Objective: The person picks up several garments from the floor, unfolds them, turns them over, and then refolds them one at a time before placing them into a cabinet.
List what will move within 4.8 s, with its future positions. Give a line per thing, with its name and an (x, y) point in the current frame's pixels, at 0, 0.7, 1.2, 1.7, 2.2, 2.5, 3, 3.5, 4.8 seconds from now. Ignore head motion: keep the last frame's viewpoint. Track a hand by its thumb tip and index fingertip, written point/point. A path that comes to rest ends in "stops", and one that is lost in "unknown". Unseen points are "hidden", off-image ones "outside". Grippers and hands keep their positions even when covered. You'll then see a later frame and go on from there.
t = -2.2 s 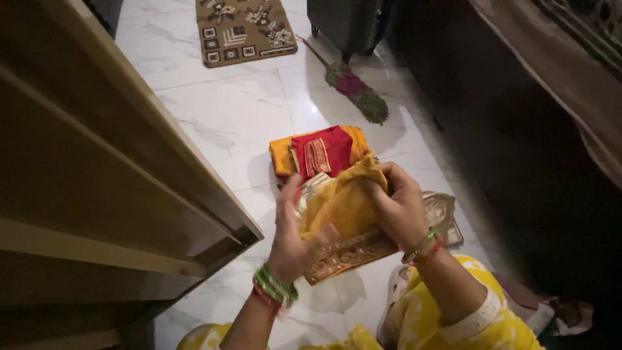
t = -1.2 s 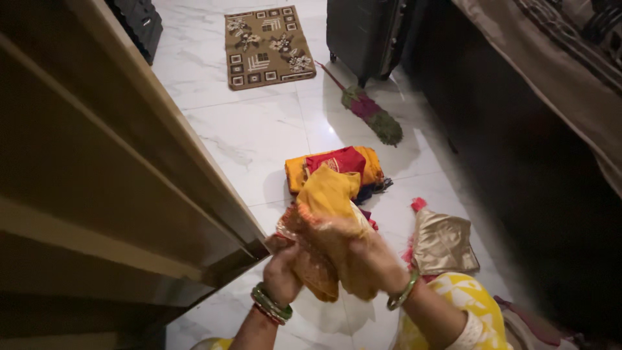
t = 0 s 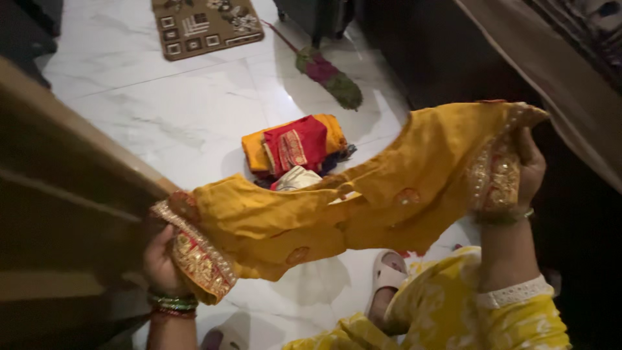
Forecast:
yellow blouse with gold embroidered cuffs: (345, 214) (338, 212) (338, 210) (323, 199) (289, 191) (293, 224) (331, 238) (341, 218) (333, 204)
left hand: (168, 226)/(172, 198) (149, 232)/(161, 204) (146, 231)/(161, 202) (182, 225)/(187, 173) (257, 223)/(251, 172) (222, 245)/(268, 174) (265, 221)/(273, 163) (281, 269)/(294, 225) (251, 215)/(254, 186)
right hand: (527, 119)/(508, 112) (504, 118)/(485, 109) (503, 121)/(484, 109) (462, 133)/(427, 120) (271, 233)/(270, 183) (283, 226)/(287, 168) (368, 172)/(334, 156) (401, 145)/(377, 133) (378, 155)/(352, 152)

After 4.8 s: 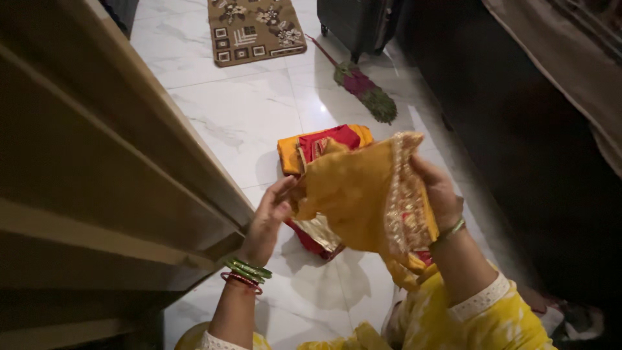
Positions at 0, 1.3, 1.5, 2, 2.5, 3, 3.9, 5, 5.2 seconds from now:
yellow blouse with gold embroidered cuffs: (364, 199) (304, 238) (303, 233) (305, 239) (285, 277) (313, 291) (332, 245) (337, 201) (336, 211)
left hand: (288, 203)/(290, 178) (259, 202)/(267, 194) (263, 204)/(268, 200) (281, 209)/(247, 194) (309, 251)/(279, 224) (297, 211)/(270, 184) (286, 237)/(298, 228) (304, 215)/(294, 208) (309, 228)/(294, 226)
right hand: (412, 155)/(386, 151) (355, 218)/(336, 197) (345, 222)/(343, 184) (347, 245)/(346, 200) (292, 329)/(278, 289) (328, 252)/(308, 260) (379, 207)/(343, 208) (371, 174)/(355, 177) (365, 193)/(356, 196)

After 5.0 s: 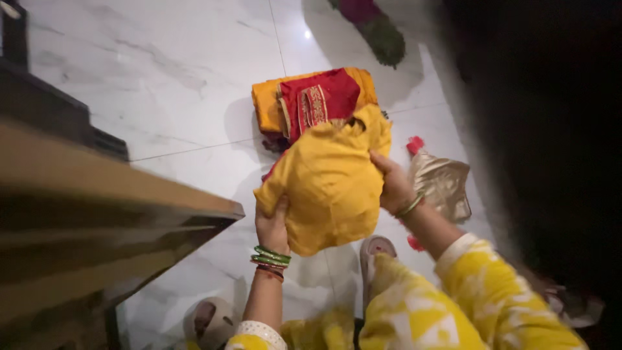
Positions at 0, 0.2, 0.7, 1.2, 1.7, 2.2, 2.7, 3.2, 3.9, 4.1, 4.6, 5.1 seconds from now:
yellow blouse with gold embroidered cuffs: (326, 185) (322, 185) (325, 164) (310, 160) stops
left hand: (284, 198)/(272, 187) (289, 203)/(271, 198) (310, 175)/(272, 169) (312, 169)/(294, 154) (316, 182)/(287, 169) (282, 210)/(233, 192) (189, 208)/(178, 198) (216, 185)/(214, 180) (227, 185)/(222, 184) (232, 186)/(226, 186) (227, 180)/(221, 181) (207, 201)/(209, 193)
right hand: (372, 153)/(351, 154) (358, 166)/(346, 168) (353, 147)/(359, 145) (315, 156)/(314, 138) (326, 162)/(336, 134) (319, 180)/(313, 147) outside/(184, 319) (227, 305)/(231, 287) (236, 293)/(253, 281) (223, 294)/(242, 277) (225, 313)/(239, 298) outside/(219, 331)

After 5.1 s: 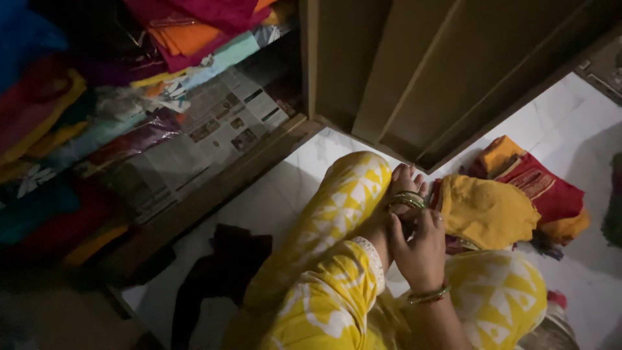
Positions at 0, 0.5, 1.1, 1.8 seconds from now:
left hand: (410, 166)/(413, 165) (425, 147)/(425, 149) (391, 141)/(385, 139) (312, 164)/(296, 161)
right hand: (392, 218)/(405, 216) (400, 215)/(414, 198) (385, 223)/(396, 202) (396, 252)/(381, 235)

